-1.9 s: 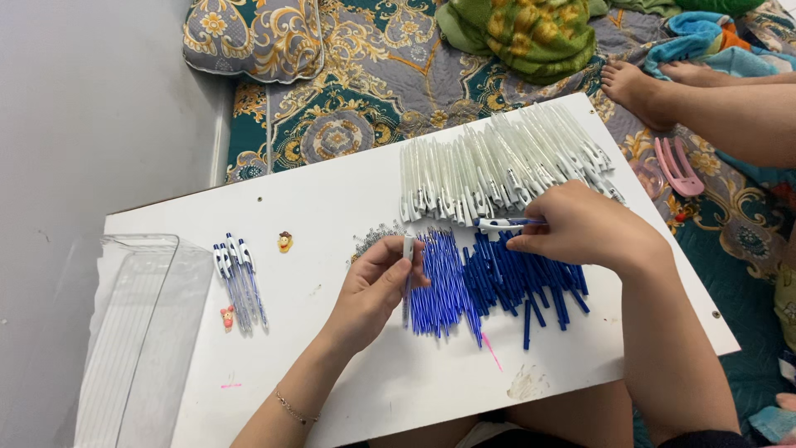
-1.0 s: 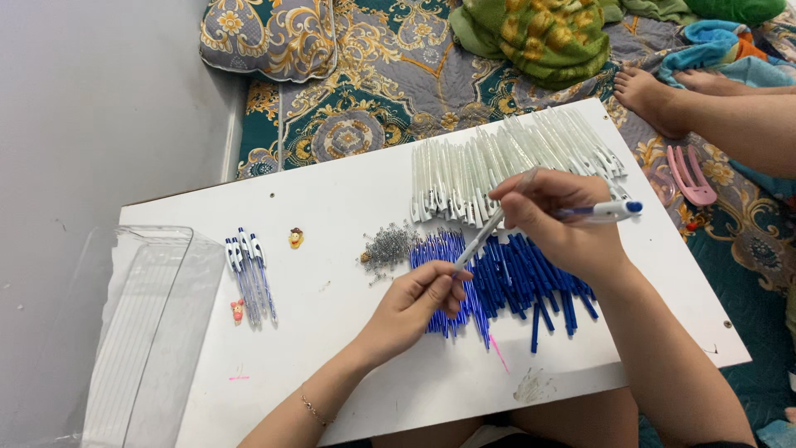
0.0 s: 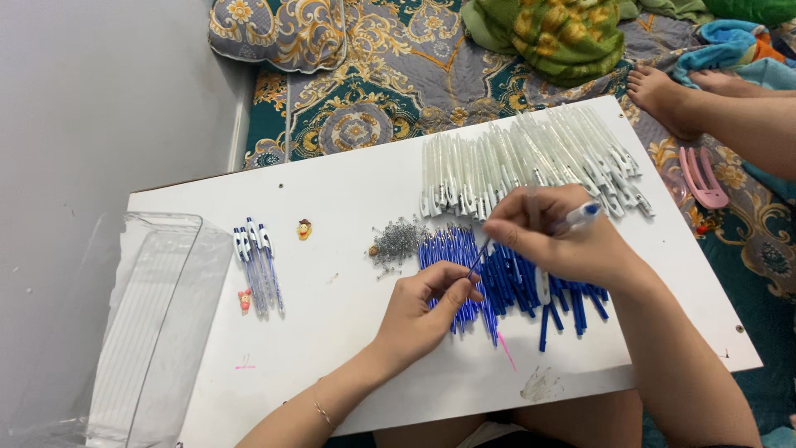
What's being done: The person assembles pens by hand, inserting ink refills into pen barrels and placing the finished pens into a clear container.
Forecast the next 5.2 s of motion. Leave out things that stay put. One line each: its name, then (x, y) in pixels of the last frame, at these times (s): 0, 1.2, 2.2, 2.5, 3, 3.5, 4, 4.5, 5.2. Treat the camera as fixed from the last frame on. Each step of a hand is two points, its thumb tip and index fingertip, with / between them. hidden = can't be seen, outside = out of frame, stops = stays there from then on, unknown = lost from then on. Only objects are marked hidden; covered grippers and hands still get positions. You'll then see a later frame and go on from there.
blue and white assembled pen: (566, 224) (437, 129) (541, 227) (528, 294) (546, 306) (588, 237) (602, 214) (550, 236) (641, 196)
clear pen barrel with white clip: hidden hidden (427, 251) (434, 255) (441, 255) (452, 262) (439, 290) (435, 276) (533, 225)
left hand: (468, 282)/(477, 282) (322, 244)/(308, 243) (430, 257)/(441, 221) (440, 269)/(441, 234) (447, 273)/(448, 241) (447, 272)/(468, 252) (437, 263)/(460, 263) (416, 242)/(422, 226) (465, 276)/(483, 281)
right hand: (489, 228)/(496, 234) (438, 144)/(463, 122) (509, 209)/(464, 227) (452, 273)/(456, 267) (474, 267)/(472, 273) (496, 211)/(490, 216) (551, 218)/(564, 241) (557, 241)/(566, 243) (563, 188)/(537, 205)

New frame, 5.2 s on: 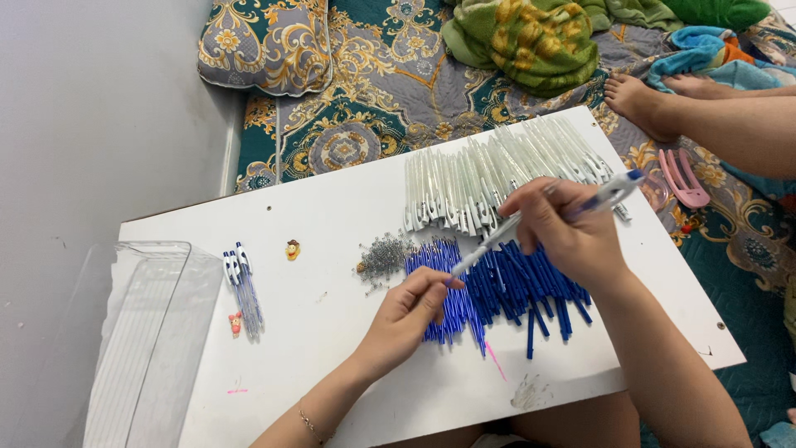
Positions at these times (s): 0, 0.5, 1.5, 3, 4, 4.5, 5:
blue and white assembled pen: (595, 202) (709, 164) (420, 228) (438, 151) (497, 290) (545, 272) (549, 286)
clear pen barrel with white clip: (500, 234) (585, 193) hidden hidden hidden hidden hidden
clear pen barrel with white clip: hidden hidden hidden (316, 212) (419, 260) (430, 273) (442, 282)
blue ink refill: (445, 281) (473, 282) (429, 304) hidden hidden hidden hidden
left hand: (444, 286)/(462, 290) (454, 299)/(468, 295) (432, 316)/(428, 306) (317, 229)/(321, 222) (423, 280)/(424, 267) (433, 289)/(431, 277) (439, 296)/(448, 286)
right hand: (523, 198)/(503, 215) (655, 138)/(611, 180) (420, 248)/(450, 254) (446, 175)/(460, 178) (433, 273)/(444, 272) (482, 247)/(489, 250) (478, 232)/(457, 237)

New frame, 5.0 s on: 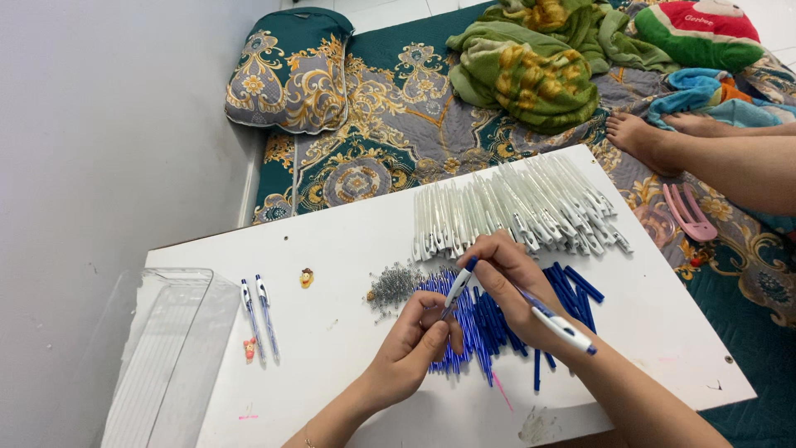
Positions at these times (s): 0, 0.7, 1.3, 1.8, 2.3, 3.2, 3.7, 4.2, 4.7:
blue and white assembled pen: (547, 316) (607, 253) (537, 277) (563, 331) (603, 300) (494, 269) (456, 260) (367, 298) (413, 184)
clear pen barrel with white clip: (446, 311) (442, 308) (448, 322) (445, 300) (511, 260) (494, 246) hidden hidden hidden
blue ink refill: hidden hidden hidden hidden (464, 322) (456, 330) (446, 337) hidden hidden
dark blue plunger tube: (470, 265) (524, 242) hidden hidden hidden hidden hidden hidden hidden
left hand: (444, 324)/(452, 315) (442, 319)/(458, 294) (446, 326)/(432, 269) (422, 299)/(412, 286) (461, 331)/(483, 328) (466, 334)/(452, 361) (454, 344)/(431, 374) (442, 348)/(429, 369) (446, 343)/(425, 365)
right hand: (479, 264)/(460, 268) (534, 216)/(538, 228) (548, 283)/(545, 282) (463, 305)/(453, 299) (526, 244)/(519, 249) (474, 271)/(479, 250) (444, 264)/(457, 274) (385, 286)/(390, 275) (425, 190)/(438, 196)

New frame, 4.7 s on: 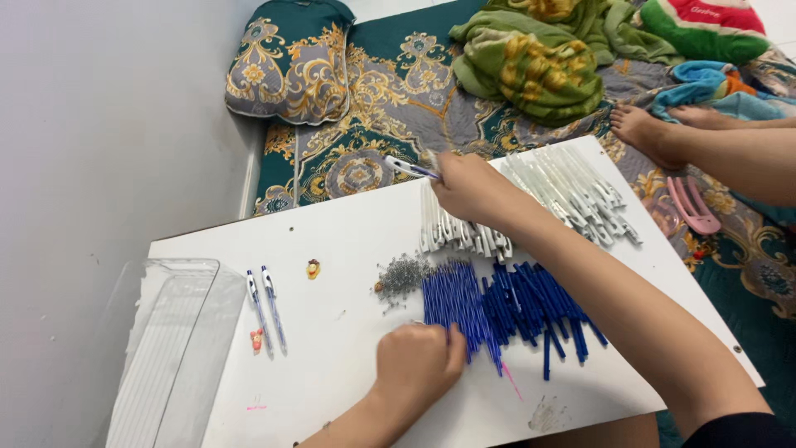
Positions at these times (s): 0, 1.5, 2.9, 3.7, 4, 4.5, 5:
blue and white assembled pen: (423, 172) (540, 289) (628, 221) (520, 258) (522, 324) (607, 249) (701, 224)
clear pen barrel with white clip: (275, 309) (443, 281) (479, 312) (451, 299) (462, 295) (529, 245) (619, 204)
left hand: (456, 331)/(434, 353) (441, 298)/(451, 269) (471, 325)/(475, 312) (435, 287)/(418, 258) (436, 287)/(428, 262) (476, 314)/(492, 317) (480, 323)/(493, 328)
right hand: (435, 178)/(448, 184) (474, 271)/(481, 274) (543, 199)/(539, 211) (514, 280)/(501, 253) (469, 316)/(457, 307) (539, 217)/(525, 223) (651, 173)/(620, 182)

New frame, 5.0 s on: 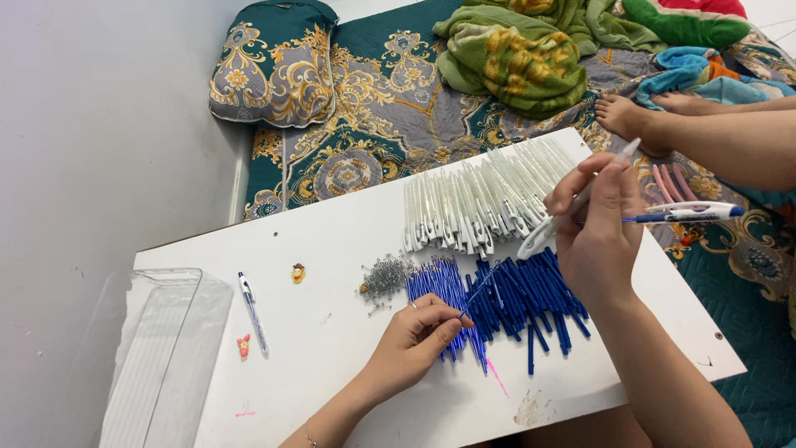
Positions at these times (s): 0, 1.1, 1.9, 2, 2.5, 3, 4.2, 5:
blue and white assembled pen: (665, 215) (419, 229) (426, 165) (437, 169) (450, 170) (495, 229) (515, 198) (499, 227)
clear pen barrel with white clip: (252, 314) (252, 314) (252, 314) (252, 314) (270, 267) (392, 269) (424, 292) (437, 298)
blue ink refill: (470, 302) (432, 320) hidden hidden hidden hidden hidden hidden
left hand: (458, 322)/(473, 327) (441, 333)/(425, 349) (353, 284)/(348, 305) (282, 290)/(282, 301) (272, 288)/(266, 281) (409, 291)/(419, 261) (434, 314)/(446, 289) (425, 330)/(456, 314)
right hand: (615, 165)/(586, 176) (408, 248)/(414, 255) (436, 195)/(443, 152) (451, 202)/(456, 154) (469, 196)/(478, 187) (425, 262)/(447, 252) (477, 217)/(455, 219) (462, 239)/(459, 240)

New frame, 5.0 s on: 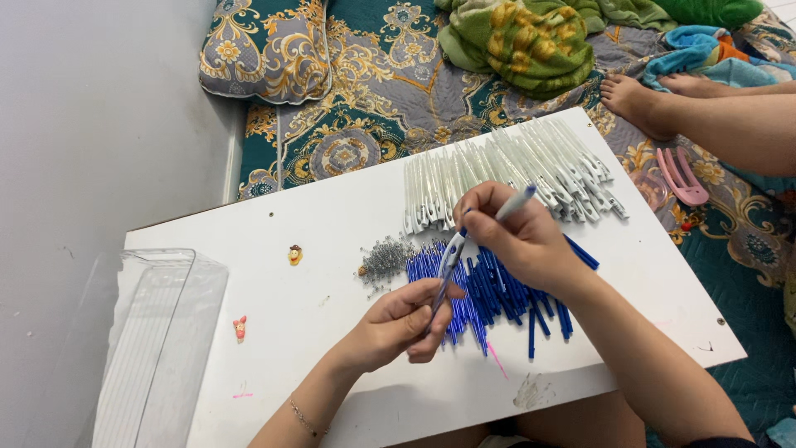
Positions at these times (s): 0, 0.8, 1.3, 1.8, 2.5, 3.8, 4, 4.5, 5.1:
blue and white assembled pen: (510, 208) (525, 239) (495, 226) (453, 266) (457, 254) (452, 239) (408, 247) (388, 248) (501, 209)
clear pen barrel with white clip: (444, 280) (446, 271) (446, 265) (387, 265) (361, 253) (359, 293) (319, 281) (312, 289) (216, 272)
left hand: (429, 312)/(460, 296) (439, 299)/(452, 279) (431, 285)/(447, 262) (353, 251)/(320, 233) (297, 235)/(289, 229) (442, 289)/(453, 291) (343, 266)/(367, 254) (281, 259)/(271, 255) (284, 248)/(281, 224)
right hand: (470, 219)/(467, 221) (535, 250)/(555, 256) (477, 232)/(454, 211) (438, 276)/(425, 274) (435, 265)/(428, 253) (444, 242)/(431, 230) (415, 250)/(405, 236) (388, 254)/(366, 240) (506, 196)/(509, 193)

